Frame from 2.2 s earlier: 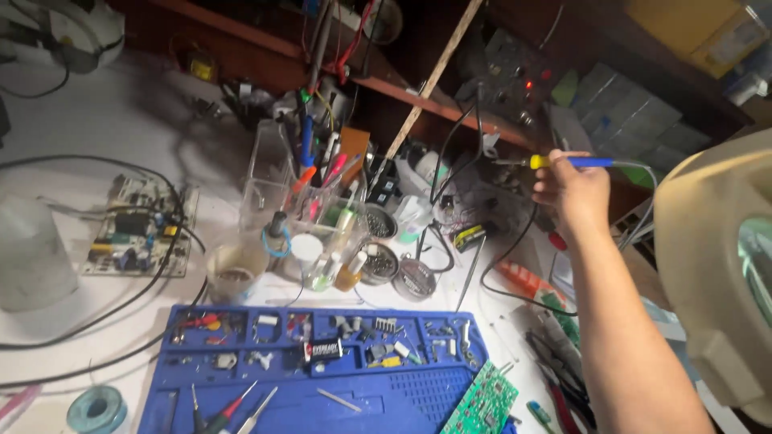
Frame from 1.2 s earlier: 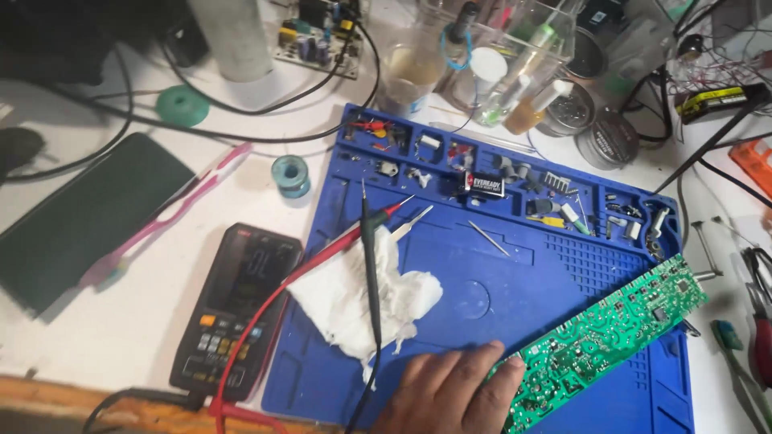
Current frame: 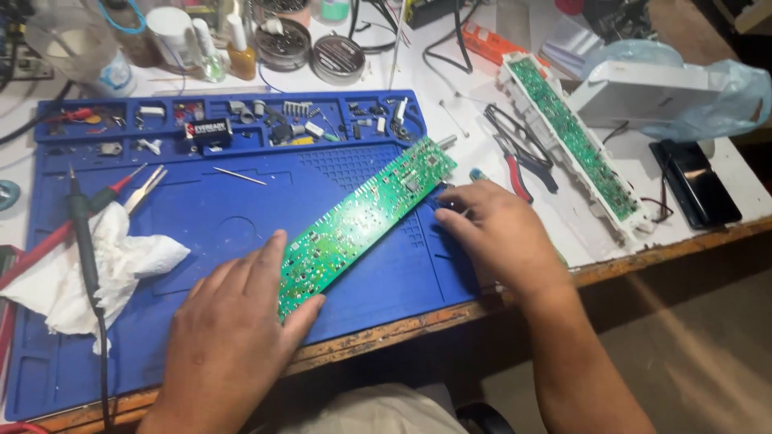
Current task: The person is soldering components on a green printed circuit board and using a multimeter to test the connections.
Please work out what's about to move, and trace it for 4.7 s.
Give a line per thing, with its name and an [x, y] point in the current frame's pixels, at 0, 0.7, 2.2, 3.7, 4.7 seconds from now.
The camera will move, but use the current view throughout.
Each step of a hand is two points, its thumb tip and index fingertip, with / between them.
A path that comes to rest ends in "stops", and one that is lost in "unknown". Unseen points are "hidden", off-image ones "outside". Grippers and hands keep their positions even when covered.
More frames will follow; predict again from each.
long green circuit board: [352, 229] [335, 229] [388, 224] [387, 226] [387, 230]
silver craft knife: hidden [483, 156] [368, 321] [368, 333] [354, 331]
left hand: [318, 306]/[276, 234] [330, 317]/[254, 263] [312, 315]/[256, 264] [305, 310]/[257, 265] [305, 306]/[257, 265]
right hand: [440, 210]/[443, 197] [502, 169]/[502, 170] [335, 322]/[341, 311] [338, 328]/[346, 310] [324, 319]/[334, 314]

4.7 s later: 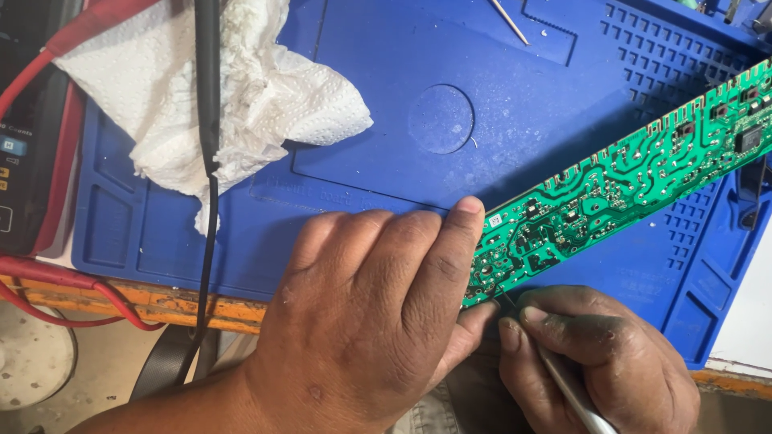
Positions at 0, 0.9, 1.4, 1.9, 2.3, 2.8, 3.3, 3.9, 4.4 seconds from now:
long green circuit board: [613, 193] [612, 192] [611, 191] [611, 192] [612, 192] [613, 192] [613, 190] [637, 182] [644, 172]
silver craft knife: [563, 379] [567, 378] [564, 377] [563, 379] [562, 378] [561, 379] [564, 380] [682, 395] [553, 373]
right hand: [509, 315]/[534, 326] [511, 327]/[541, 317] [506, 318]/[534, 320] [505, 315]/[532, 329] [505, 310]/[532, 330] [505, 313]/[534, 329] [505, 318]/[535, 329] [592, 354]/[619, 330] [512, 329]/[532, 327]

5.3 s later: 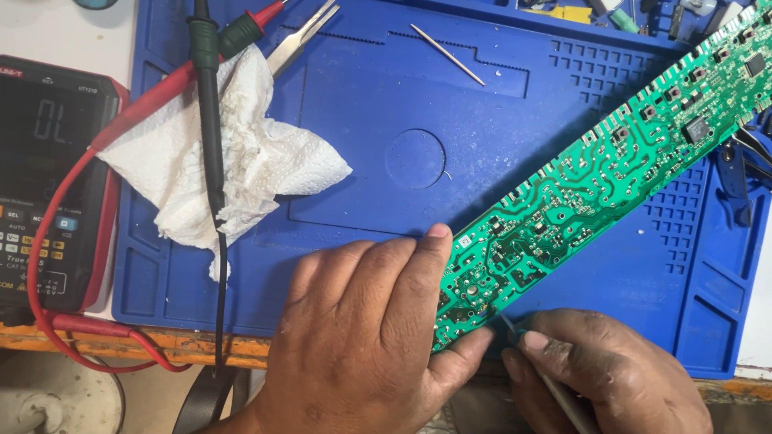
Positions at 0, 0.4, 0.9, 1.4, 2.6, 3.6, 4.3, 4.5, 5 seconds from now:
silver craft knife: [555, 386] [557, 388] [557, 390] [561, 391] [574, 388] stops
right hand: [512, 346]/[537, 338] [512, 352]/[541, 339] [509, 351]/[537, 342] [514, 355]/[540, 344] [518, 361]/[529, 370] [525, 369]/[529, 336] [515, 359]/[534, 379] [523, 371]/[517, 334] [523, 370]/[510, 342]

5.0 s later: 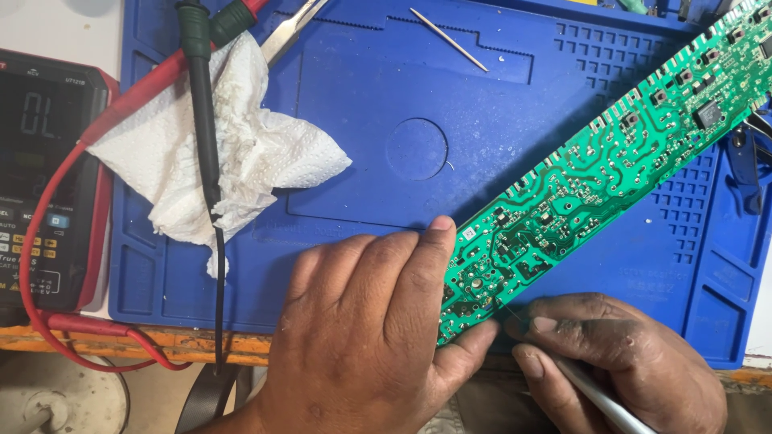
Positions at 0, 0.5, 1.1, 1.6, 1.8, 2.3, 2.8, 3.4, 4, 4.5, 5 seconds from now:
long green circuit board: [607, 176] [606, 177] [607, 176] [607, 177] [606, 176] [607, 176] [605, 177] [605, 175] [608, 174] [597, 180] [583, 182]
silver craft knife: [578, 379] [587, 375] [581, 378] [587, 376] [578, 380] [580, 380] [579, 382] [577, 385] [603, 376] [612, 410] [662, 391]
left hand: [491, 316]/[440, 222] [493, 316]/[440, 224] [492, 316]/[440, 223] [491, 315]/[440, 223] [490, 315]/[440, 222] [492, 314]/[439, 223] [490, 316]/[439, 223] [486, 314]/[439, 223] [493, 313]/[442, 222] [498, 310]/[482, 257] [355, 378]/[380, 370]
right hand: [527, 361]/[514, 333] [529, 353]/[522, 354] [529, 354]/[528, 347] [524, 354]/[519, 354] [533, 363]/[535, 319] [534, 360]/[544, 319] [528, 362]/[521, 325] [529, 368]/[541, 326] [550, 347]/[567, 326] [557, 405]/[544, 367] [600, 391]/[598, 351]

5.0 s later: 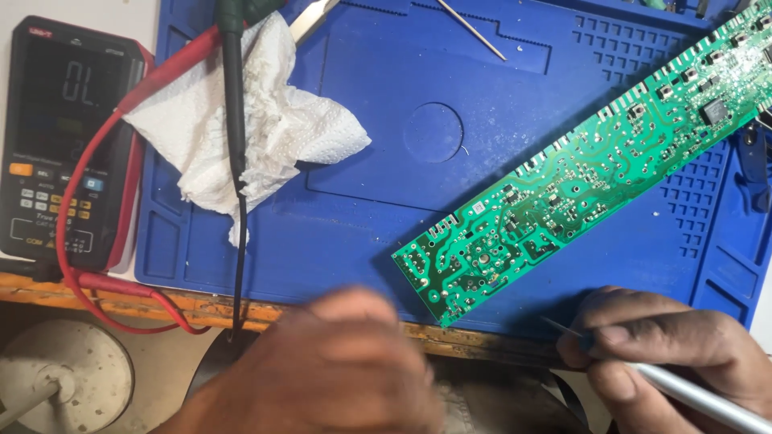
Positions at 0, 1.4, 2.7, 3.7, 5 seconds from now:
long green circuit board: [600, 169] [600, 169] [611, 167] [614, 164] [616, 163]
silver craft knife: [663, 380] [765, 253] [613, 369] [584, 363] [597, 365]
left hand: [364, 355]/[386, 350] [321, 186]/[316, 140] [480, 312]/[454, 212] stops
right hand: [601, 379]/[602, 339] [714, 251]/[729, 241] [545, 347]/[561, 327] [539, 342]/[559, 315] [547, 347]/[557, 320]

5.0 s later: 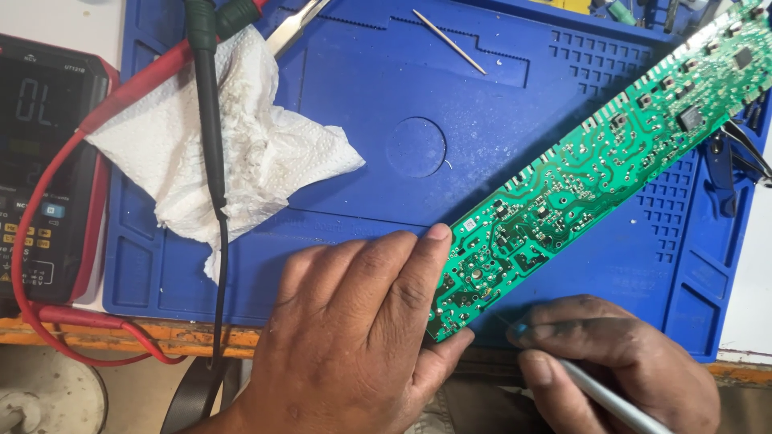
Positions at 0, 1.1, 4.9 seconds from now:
long green circuit board: [596, 178] [585, 184] [582, 233]
silver craft knife: [585, 381] [698, 235] [698, 235]
left hand: [468, 322]/[441, 230] [445, 250]/[453, 237] [460, 311]/[455, 253]

